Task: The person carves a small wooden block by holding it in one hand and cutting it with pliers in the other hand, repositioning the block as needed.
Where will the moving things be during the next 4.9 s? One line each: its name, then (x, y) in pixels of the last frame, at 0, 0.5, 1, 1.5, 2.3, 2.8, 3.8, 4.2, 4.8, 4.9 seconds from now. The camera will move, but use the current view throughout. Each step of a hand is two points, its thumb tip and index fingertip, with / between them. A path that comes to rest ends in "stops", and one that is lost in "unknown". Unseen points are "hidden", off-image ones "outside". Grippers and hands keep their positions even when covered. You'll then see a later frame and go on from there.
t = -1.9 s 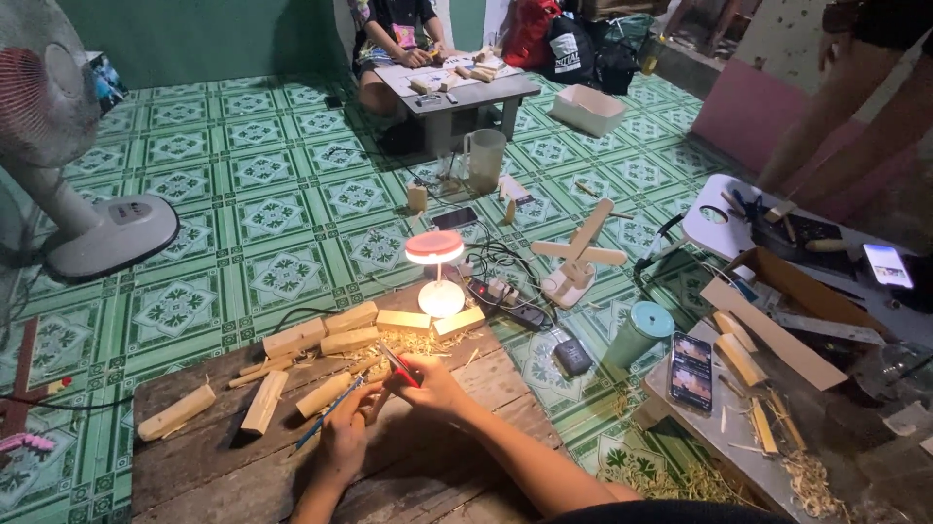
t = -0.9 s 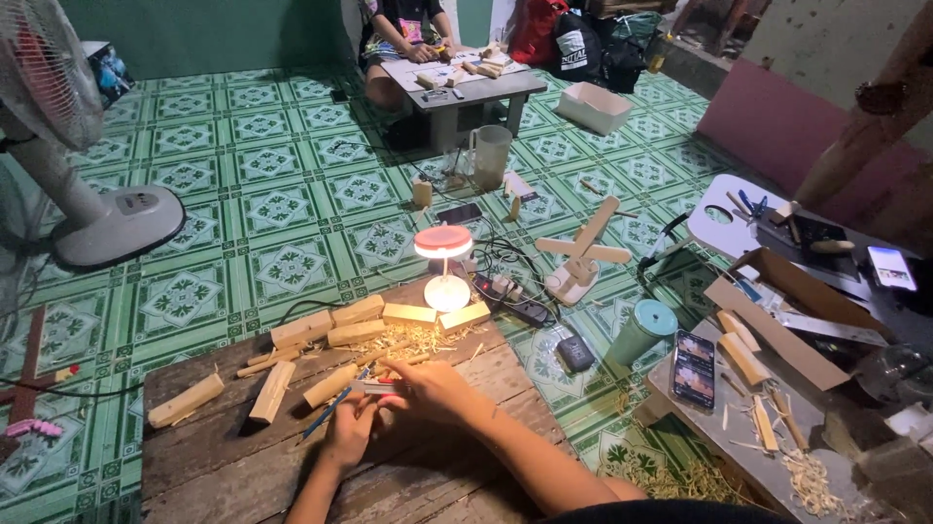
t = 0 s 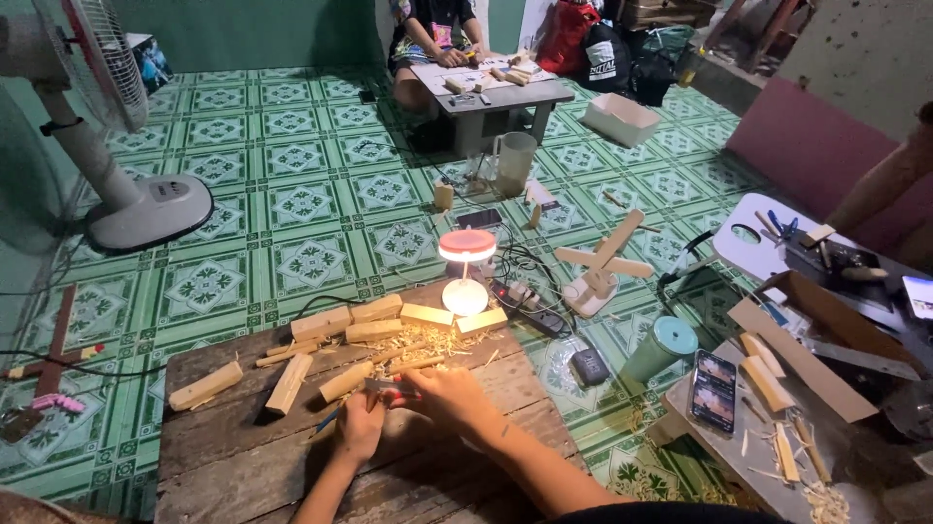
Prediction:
red utility knife: (391, 390) (392, 383) (391, 387) (389, 381) (388, 383) (395, 388) (405, 372) (405, 371) (408, 360) (408, 360)
thin carved wooden stick: (370, 387) (370, 383) (373, 383) (368, 378) (367, 380) (371, 383) (258, 237) (222, 251) (347, 349) (358, 357)
left hand: (386, 397)/(385, 408) (391, 389)/(390, 397) (390, 391)/(390, 397) (389, 382)/(393, 391) (384, 386)/(372, 412) (387, 388)/(392, 395) (290, 251)/(258, 221) (245, 253)/(210, 236) (369, 340)/(366, 350) (375, 355)/(376, 356)
right hand: (396, 403)/(405, 377) (394, 399)/(412, 380) (401, 403)/(404, 377) (391, 392)/(407, 373) (395, 396)/(396, 357) (401, 400)/(392, 368) (409, 385)/(413, 368) (409, 385)/(412, 366) (411, 378)/(402, 342) (411, 377)/(401, 338)

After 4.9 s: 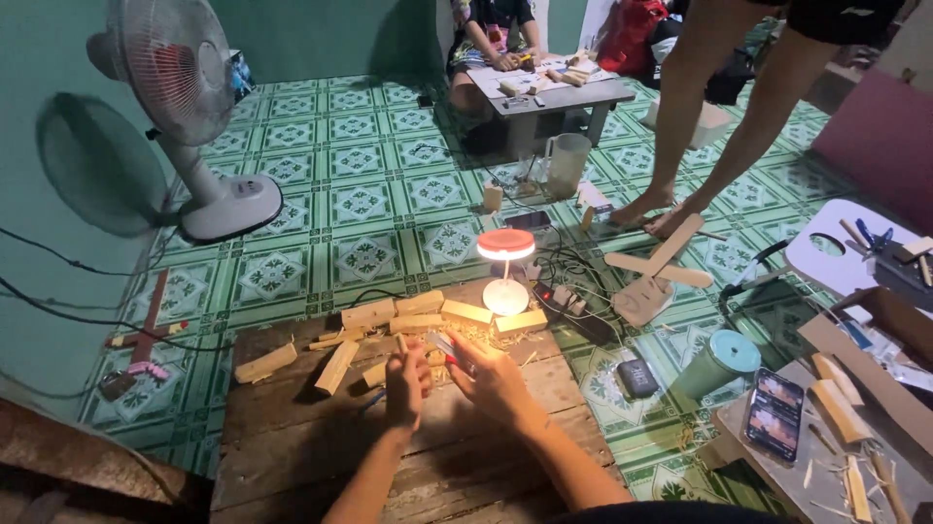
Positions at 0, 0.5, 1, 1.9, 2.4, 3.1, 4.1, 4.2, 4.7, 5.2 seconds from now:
red utility knife: (449, 352) (444, 363) (443, 369) (444, 373) (437, 364) (442, 371) stops
thin carved wooden stick: (402, 346) (423, 358) (425, 368) (422, 369) (422, 362) (427, 367) (427, 368) (428, 369) (427, 373) (433, 367)
left hand: (419, 345)/(420, 347) (434, 369)/(436, 365) (446, 374)/(438, 391) (447, 373)/(432, 389) (443, 357)/(431, 386) (442, 367)/(439, 388) (450, 369)/(440, 393) (442, 372)/(442, 380) (449, 376)/(437, 392) (448, 366)/(437, 395)
right hand: (451, 369)/(444, 331) (449, 375)/(436, 343) (449, 383)/(437, 356) (454, 387)/(437, 360) (443, 380)/(430, 350) (448, 386)/(433, 356) (449, 390)/(435, 359) (450, 390)/(436, 358) (455, 391)/(437, 358) (457, 384)/(444, 347)

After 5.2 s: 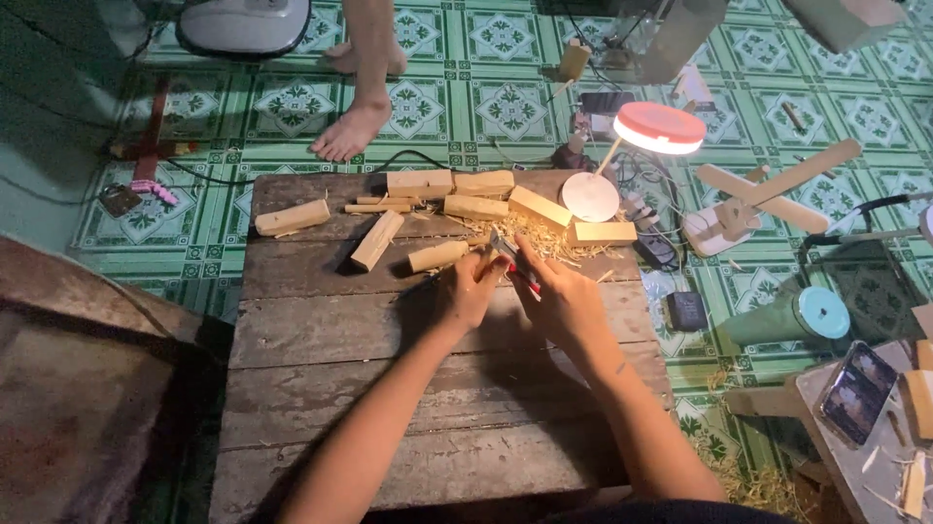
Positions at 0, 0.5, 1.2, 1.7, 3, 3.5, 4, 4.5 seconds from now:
red utility knife: (513, 262) (516, 270) (514, 269) (517, 263) (555, 248) (559, 242) (567, 240) (527, 258)
thin carved wooden stick: (488, 253) (485, 255) (481, 255) (476, 248) (500, 237) (503, 232) (513, 222) (483, 239)
left hand: (505, 255)/(487, 283) (510, 257)/(488, 276) (510, 257)/(492, 274) (480, 248)/(489, 257) (474, 239)/(466, 223) (460, 230)/(462, 230) (491, 254)/(490, 237) (490, 255)/(495, 251)
right hand: (518, 278)/(514, 234) (515, 284)/(507, 244) (513, 285)/(504, 248) (519, 277)/(513, 236) (531, 257)/(536, 244) (532, 251)/(538, 240) (543, 239)/(547, 238) (510, 279)/(512, 249)

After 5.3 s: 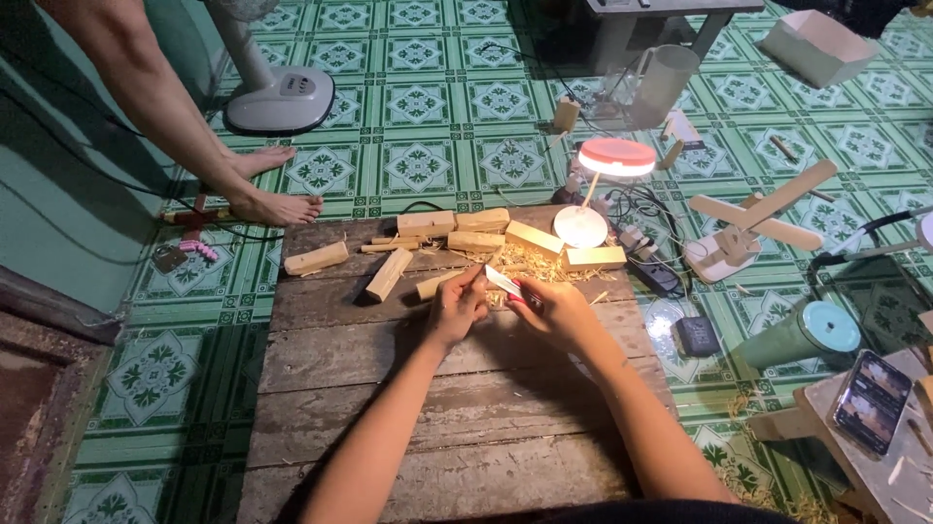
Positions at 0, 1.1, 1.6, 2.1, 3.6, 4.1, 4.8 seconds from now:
red utility knife: (512, 290) (501, 288) (539, 264) (540, 270) (520, 290) (508, 302) (508, 296)
left hand: (483, 280)/(493, 270) (475, 279)/(487, 270) (473, 273)/(483, 264) (477, 275)/(492, 278) (491, 296)/(497, 281) (510, 302)/(496, 301) (509, 286)/(496, 297)
right hand: (517, 307)/(515, 286) (501, 307)/(514, 301) (532, 276)/(542, 259) (533, 282)/(536, 259) (522, 308)/(517, 273) (519, 323)/(522, 304) (513, 311)/(522, 297)

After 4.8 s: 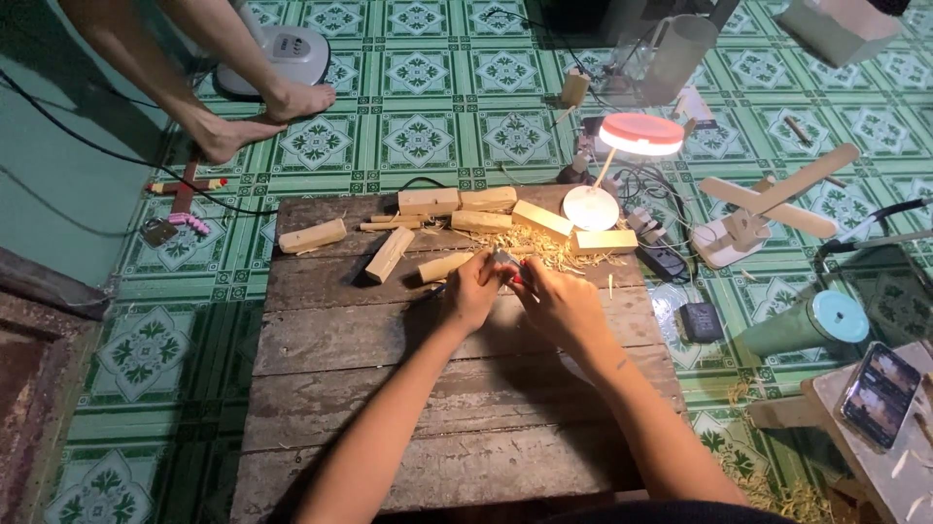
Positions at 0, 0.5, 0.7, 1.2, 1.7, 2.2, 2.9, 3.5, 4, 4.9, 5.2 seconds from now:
red utility knife: (515, 274) (514, 276) (509, 281) (515, 277) (520, 264) (520, 263) (571, 251) (535, 258) (522, 268) stops
thin carved wooden stick: (491, 263) (486, 265) (485, 268) (490, 265) (488, 262) (478, 256) (524, 259) (505, 249) (502, 246) (499, 260) (493, 260)
left hand: (515, 263)/(501, 274) (510, 272)/(496, 280) (514, 275)/(496, 285) (518, 269)/(508, 277) (511, 268)/(488, 293) (474, 244)/(491, 251) (519, 271)/(516, 266) (501, 255)/(506, 245) (496, 251)/(498, 268) (521, 275)/(507, 281) (522, 268)/(504, 280)
right hand: (519, 289)/(529, 274) (517, 291)/(525, 270) (515, 297)/(521, 279) (523, 295)/(530, 282) (519, 282)/(531, 271) (517, 281)/(527, 266) (541, 254)/(548, 245) (533, 269)/(536, 249) (524, 284)/(521, 256) (523, 293)/(521, 272) (524, 287)/(522, 265)

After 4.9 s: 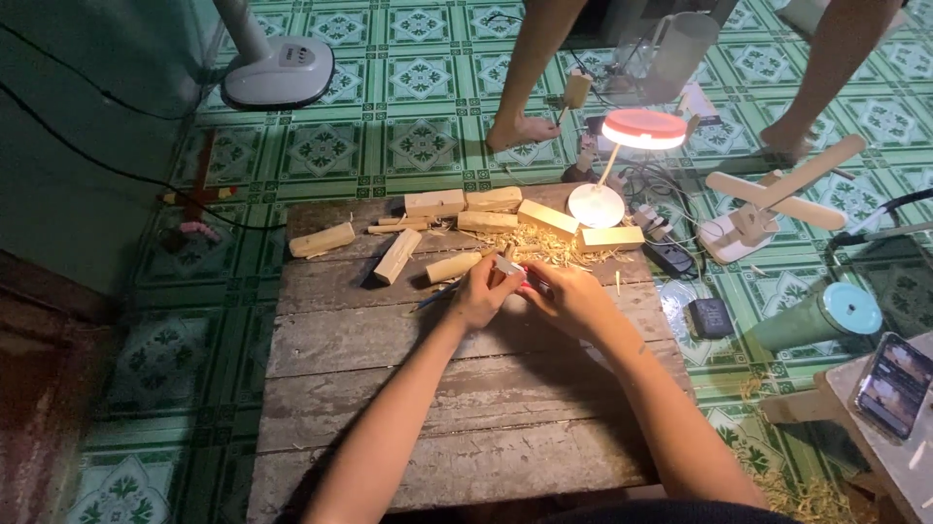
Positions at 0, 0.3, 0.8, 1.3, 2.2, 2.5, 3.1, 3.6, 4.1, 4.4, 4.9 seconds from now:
red utility knife: (519, 274) (522, 269) (520, 267) (523, 262) (586, 288) (606, 322) stops
thin carved wooden stick: (503, 261) (497, 260) (498, 257) (493, 256) (505, 318) (485, 366) stops
low wooden plank table: (468, 317) (468, 317) (468, 317) (468, 317) (468, 317) (468, 317) (470, 343) (468, 361) (465, 349) stops
left hand: (525, 275)/(511, 281) (526, 267)/(508, 280) (522, 265)/(514, 270) (520, 261)/(506, 271) (501, 324)/(512, 310) (387, 384)/(389, 347) (304, 435)/(290, 414) (285, 455)/(280, 426) (298, 441)/(289, 411) (286, 454)/(257, 420) (283, 456)/(241, 430)
right hand: (528, 292)/(525, 272) (529, 287)/(526, 264) (522, 284)/(528, 264) (524, 281)/(537, 259) (589, 316)/(599, 291) (658, 361)/(676, 330) (661, 412)/(679, 369) (651, 407)/(670, 373) (649, 396)/(671, 361) (650, 393)/(673, 359) (654, 387)/(676, 355)

